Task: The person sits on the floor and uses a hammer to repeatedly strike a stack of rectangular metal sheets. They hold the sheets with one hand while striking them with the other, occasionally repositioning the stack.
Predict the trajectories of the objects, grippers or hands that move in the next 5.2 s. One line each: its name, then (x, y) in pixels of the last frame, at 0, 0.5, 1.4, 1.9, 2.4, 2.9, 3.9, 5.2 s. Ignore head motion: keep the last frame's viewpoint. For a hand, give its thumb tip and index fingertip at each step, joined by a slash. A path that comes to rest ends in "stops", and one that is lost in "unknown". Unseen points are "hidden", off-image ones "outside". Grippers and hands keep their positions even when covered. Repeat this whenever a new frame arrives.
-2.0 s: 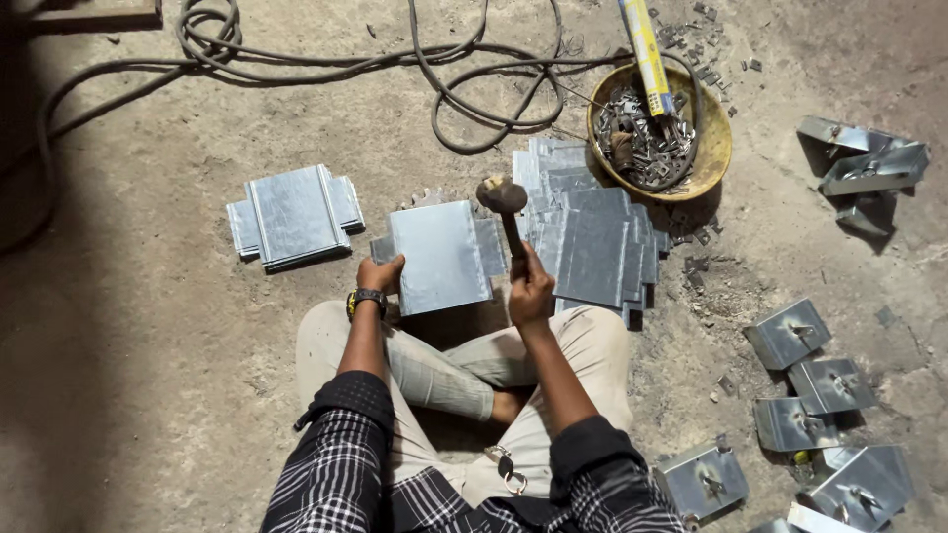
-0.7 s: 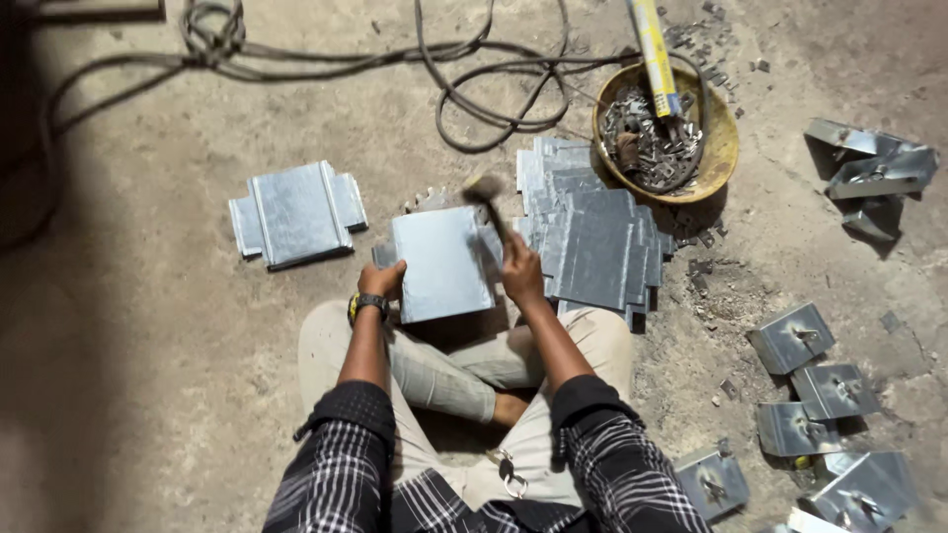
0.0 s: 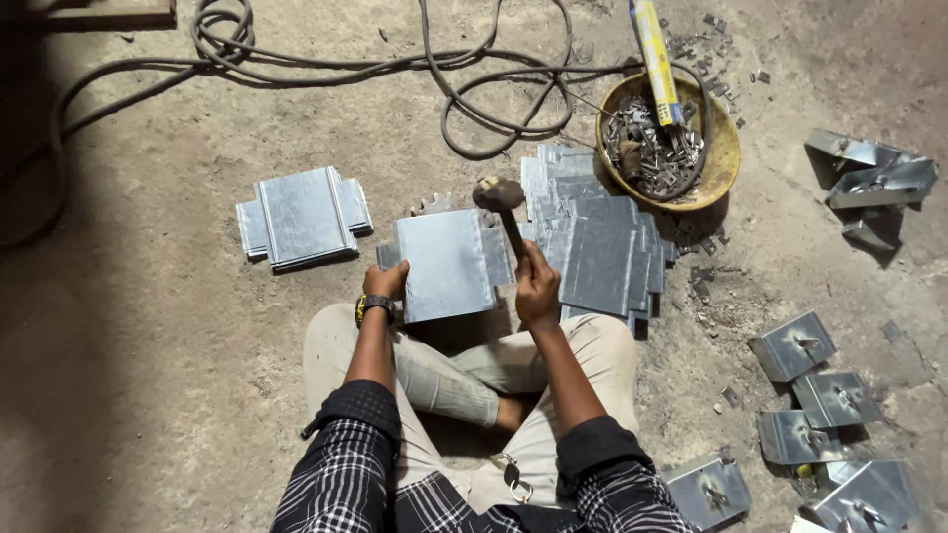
hammer with wooden handle: (510, 224) (510, 239) (516, 261) (497, 258) (503, 245) (521, 248) (523, 263) (494, 247)
galvanized metal sheet with side tabs: (446, 265) (449, 265) (449, 257) (439, 250) (441, 246) (438, 244) (435, 237) (417, 241)
left hand: (408, 266)/(395, 274) (411, 265)/(395, 273) (412, 254)/(398, 263) (405, 247)/(391, 257) (405, 244)/(390, 254) (401, 242)/(389, 252) (398, 236)/(388, 242) (380, 241)/(369, 249)
right hand: (525, 266)/(522, 250) (526, 270)/(524, 254) (529, 292)/(527, 270) (521, 284)/(520, 271) (517, 279)/(518, 267) (535, 287)/(535, 271) (535, 301)/(530, 277) (516, 270)/(515, 254)

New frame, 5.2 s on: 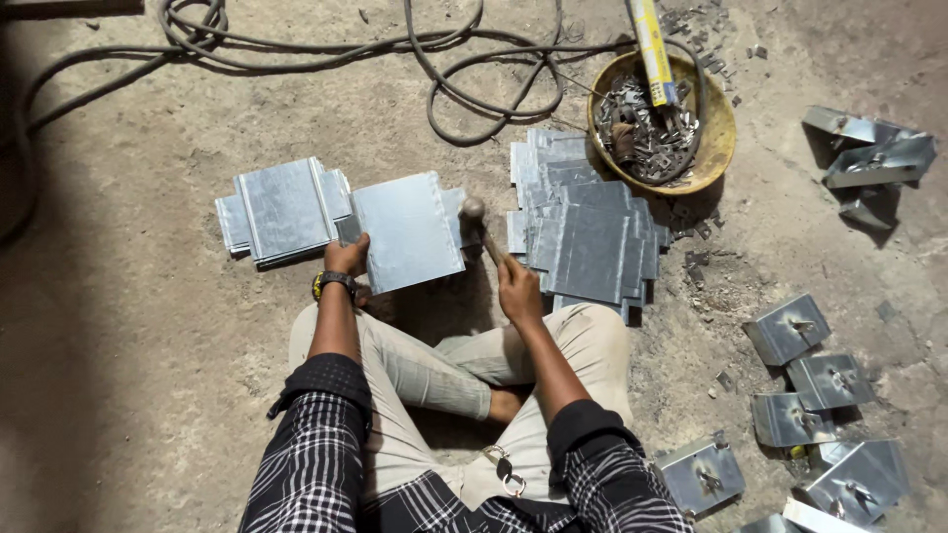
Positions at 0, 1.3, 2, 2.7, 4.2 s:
hammer with wooden handle: (486, 237) (545, 239) (539, 234) (491, 247) (545, 193)
galvanized metal sheet with side tabs: (407, 231) (448, 241) (449, 235) (436, 253) (428, 236)
left hand: (370, 233)/(359, 241) (497, 309)/(486, 309) (438, 235)/(379, 200) (451, 281)/(433, 215) (440, 267)/(433, 200)
right hand: (509, 260)/(508, 244) (551, 261)/(553, 257) (546, 260)/(549, 255) (498, 271)/(501, 262) (541, 238)/(535, 228)

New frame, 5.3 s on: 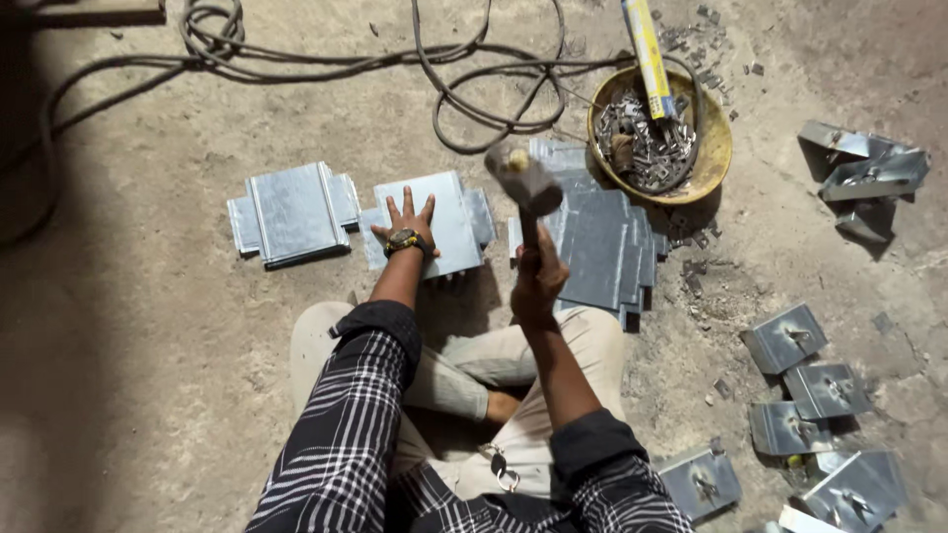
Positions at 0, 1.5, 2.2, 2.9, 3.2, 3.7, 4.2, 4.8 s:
hammer with wooden handle: (527, 216) (508, 256) (529, 232) (520, 217) (491, 219) (500, 226) (539, 182) (505, 225)
galvanized metal sheet with side tabs: (428, 225) (423, 219) (429, 239) (432, 245) (430, 244) (430, 243) (432, 257) (433, 260)
left hand: (440, 257)/(432, 193) (437, 248)/(428, 186) (438, 271)/(432, 208) (438, 280)/(438, 215) (439, 280)/(436, 215) (438, 277)/(437, 214) (441, 295)/(440, 229) (440, 295)/(440, 230)
right hand: (525, 253)/(530, 231) (512, 280)/(514, 263) (530, 275)/(534, 258) (519, 260)/(520, 242) (505, 258)/(505, 243) (510, 266)/(510, 249) (538, 234)/(536, 214) (509, 253)/(510, 232)

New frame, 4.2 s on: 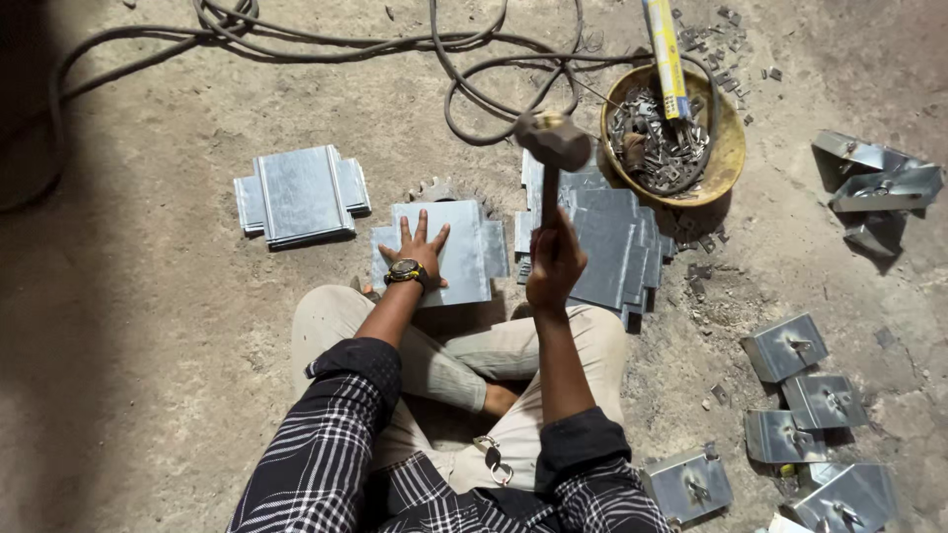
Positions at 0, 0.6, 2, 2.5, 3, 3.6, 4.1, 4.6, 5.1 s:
hammer with wooden handle: (551, 182) (515, 223) (514, 214) (521, 204) (487, 216) (530, 214) (508, 228) (507, 239) (506, 242)
galvanized metal sheet with side tabs: (440, 253) (441, 257) (438, 248) (438, 242) (437, 240) (424, 243) (427, 241) (423, 232) (423, 230)
left hand: (447, 291)/(450, 226) (446, 292)/(449, 227) (447, 284)/(447, 220) (445, 277)/(445, 213) (445, 277)/(444, 213) (434, 279)/(429, 215) (435, 277)/(430, 211) (431, 269)/(426, 205) (432, 266)/(427, 201)
right hand: (548, 233)/(547, 213) (518, 252)/(520, 231) (527, 257)/(525, 240) (526, 245)/(529, 230) (506, 255)/(505, 240) (534, 251)/(536, 230) (525, 264)/(523, 241) (521, 266)/(519, 249) (521, 276)/(522, 260)

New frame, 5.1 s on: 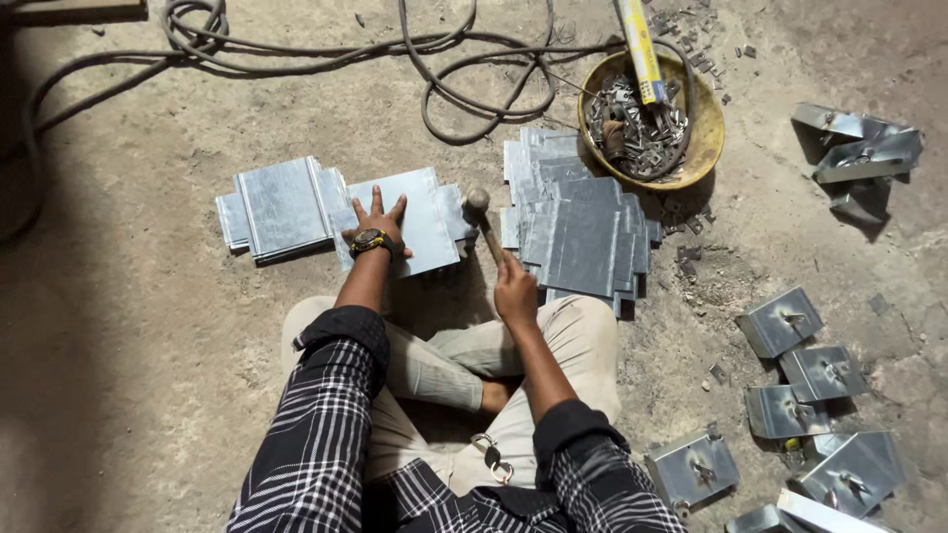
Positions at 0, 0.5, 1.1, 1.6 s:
hammer with wooden handle: (486, 230) (500, 230) (516, 218) (495, 225)
galvanized metal sheet with side tabs: (403, 224) (406, 227) (407, 214) (430, 214)
left hand: (414, 258)/(405, 194) (416, 258)/(403, 194) (389, 232)/(349, 226) (405, 224)/(365, 223)
right hand: (502, 262)/(503, 246) (506, 271)/(513, 257) (522, 259)/(528, 245) (509, 257)/(513, 238)

